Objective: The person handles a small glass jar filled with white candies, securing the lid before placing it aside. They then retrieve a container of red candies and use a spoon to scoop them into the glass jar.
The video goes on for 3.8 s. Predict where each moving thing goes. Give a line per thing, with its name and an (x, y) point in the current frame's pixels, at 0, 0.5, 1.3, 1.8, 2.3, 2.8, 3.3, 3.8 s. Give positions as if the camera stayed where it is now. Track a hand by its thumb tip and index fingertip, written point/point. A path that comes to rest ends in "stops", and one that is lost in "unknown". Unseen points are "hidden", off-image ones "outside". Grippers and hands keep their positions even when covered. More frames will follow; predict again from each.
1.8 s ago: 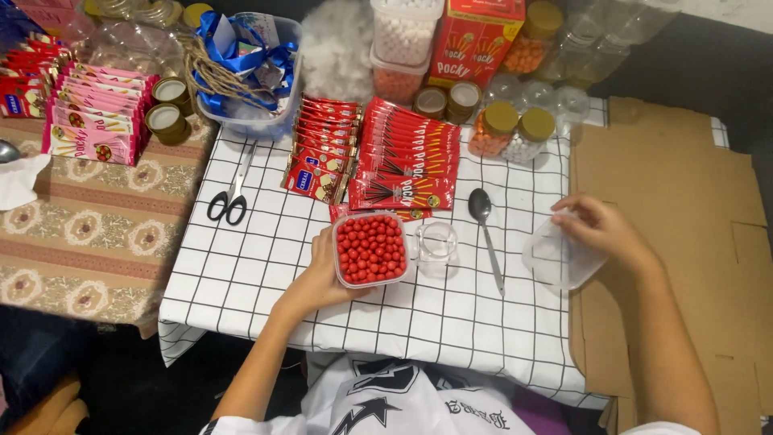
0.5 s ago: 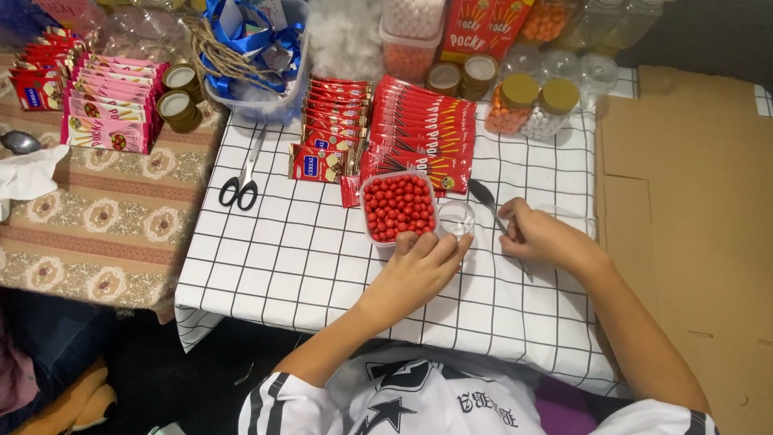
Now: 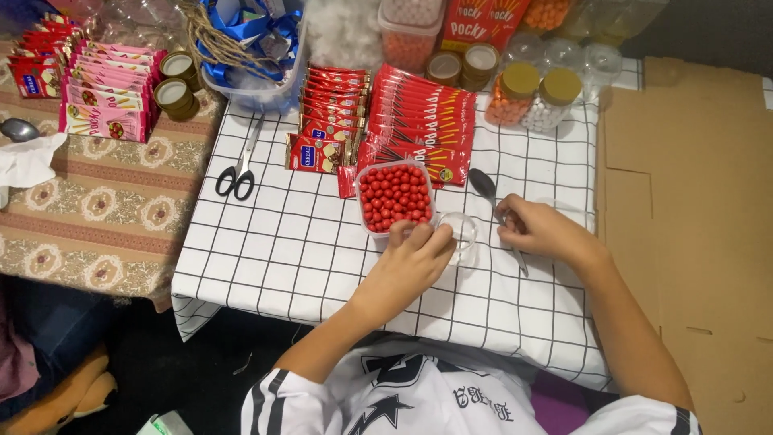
clear plastic tub of red candies: (395, 198) (395, 198) (438, 188) (441, 184) (441, 184) (441, 184) (441, 184) (435, 189)
small clear glass jar: (458, 238) (429, 266) (426, 269) (428, 264) (436, 250) stops
metal spoon: (499, 214) (498, 212) (497, 217) (500, 214) (495, 195) (517, 185) (547, 167) (521, 164)
left hand: (438, 246)/(441, 248) (426, 300)/(424, 256) (414, 230)/(408, 163) (418, 295)/(385, 197) (429, 274)/(406, 200) (410, 280)/(389, 203) (385, 143)/(395, 137) (397, 167)/(413, 166)
right hand: (496, 237)/(501, 216) (499, 232)/(503, 225) (492, 234)/(504, 227) (493, 232)/(504, 225) (493, 208)/(488, 212) (532, 204)/(521, 173) (550, 219)/(543, 207) (550, 150)/(520, 171)

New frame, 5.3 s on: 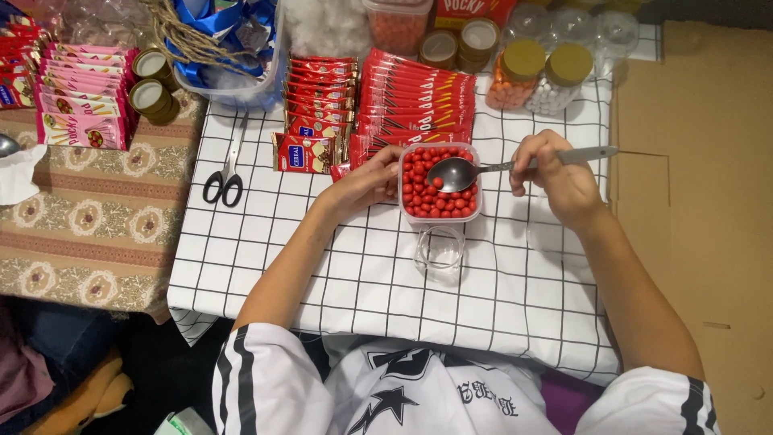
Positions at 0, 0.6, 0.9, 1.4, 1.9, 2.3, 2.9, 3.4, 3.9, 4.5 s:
metal spoon: (507, 166) (504, 162) (515, 173) (517, 208) (513, 169) (493, 147) (498, 153) (509, 166) (496, 201) (509, 138)
right hand: (547, 144)/(517, 168) (548, 135)/(515, 160) (564, 139)/(527, 168) (550, 186)/(519, 211) (600, 146)/(558, 149) (577, 131)/(534, 138) (575, 122)/(536, 133) (597, 124)/(554, 138) (570, 165)/(527, 183) (585, 132)/(554, 132)

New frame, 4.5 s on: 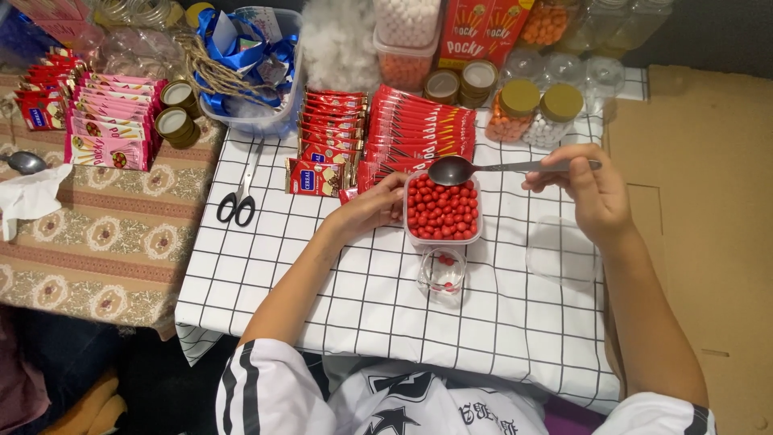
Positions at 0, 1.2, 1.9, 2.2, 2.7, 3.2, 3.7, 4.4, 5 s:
metal spoon: (507, 167) (505, 173) (494, 181) (496, 179) (486, 187) (490, 194) (495, 197) (506, 193) (506, 195)
right hand: (575, 163)/(548, 163) (582, 148)/(551, 157) (565, 156)/(535, 162) (569, 154)/(537, 161) (559, 163)/(526, 171) (563, 167)/(529, 176) (570, 173)/(533, 181) (583, 154)/(547, 166) (579, 154)/(544, 167)

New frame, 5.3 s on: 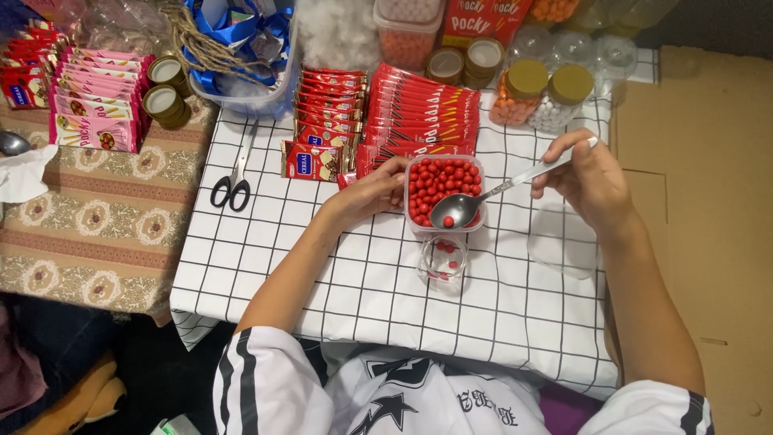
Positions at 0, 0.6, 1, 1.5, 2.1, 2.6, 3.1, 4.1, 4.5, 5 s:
metal spoon: (507, 184) (502, 209) (508, 252) (474, 288) (512, 247) (514, 165) (505, 167) stops
right hand: (590, 144)/(551, 159) (574, 182)/(537, 194) (567, 209)/(535, 231) (479, 288)/(475, 291) (578, 235)/(544, 239) (592, 148)/(562, 149) (587, 135)/(553, 144) (581, 139)/(546, 148) (580, 140)/(545, 150) (588, 138)/(552, 147)

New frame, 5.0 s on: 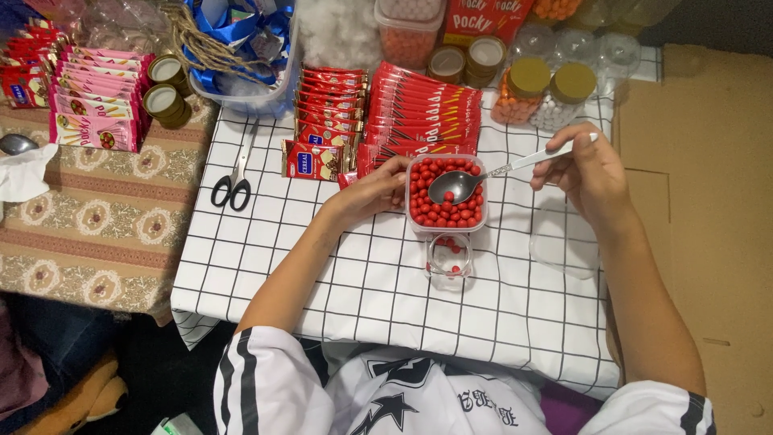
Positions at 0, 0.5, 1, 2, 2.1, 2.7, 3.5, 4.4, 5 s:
metal spoon: (505, 169) (536, 166) (520, 179) (529, 215) (524, 222) (523, 186) (506, 193) (498, 177) (499, 175)
right hand: (592, 136)/(555, 146) (622, 136)/(591, 144) (595, 162)/(565, 164) (605, 170)/(571, 188) (590, 181)/(561, 196) (609, 172)/(573, 173) (573, 190)/(548, 186) (573, 152)/(546, 157) (580, 146)/(546, 152)

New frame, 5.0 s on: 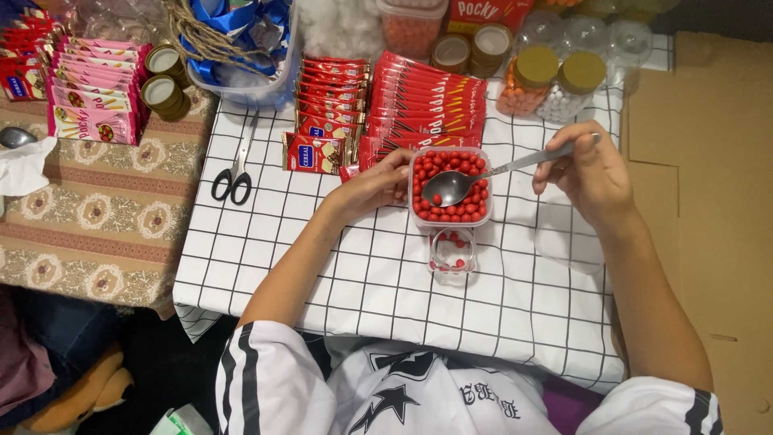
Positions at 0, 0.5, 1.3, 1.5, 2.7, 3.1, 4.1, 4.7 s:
metal spoon: (504, 168) (516, 162) (509, 164) (506, 165) (510, 161) (533, 188) (535, 162) (509, 160)
left hand: (410, 171)/(424, 165) (411, 171)/(419, 168) (408, 166)/(419, 166) (408, 164)/(426, 157) (413, 182)/(425, 159) (410, 183)/(421, 162) (412, 193)/(423, 162) (412, 192)/(423, 163)
right hand: (589, 138)/(553, 144) (596, 141)/(570, 147) (585, 152)/(563, 155) (585, 146)/(556, 151) (599, 131)/(564, 142) (620, 141)/(589, 163) (631, 151)/(592, 155) (588, 163)/(556, 161)

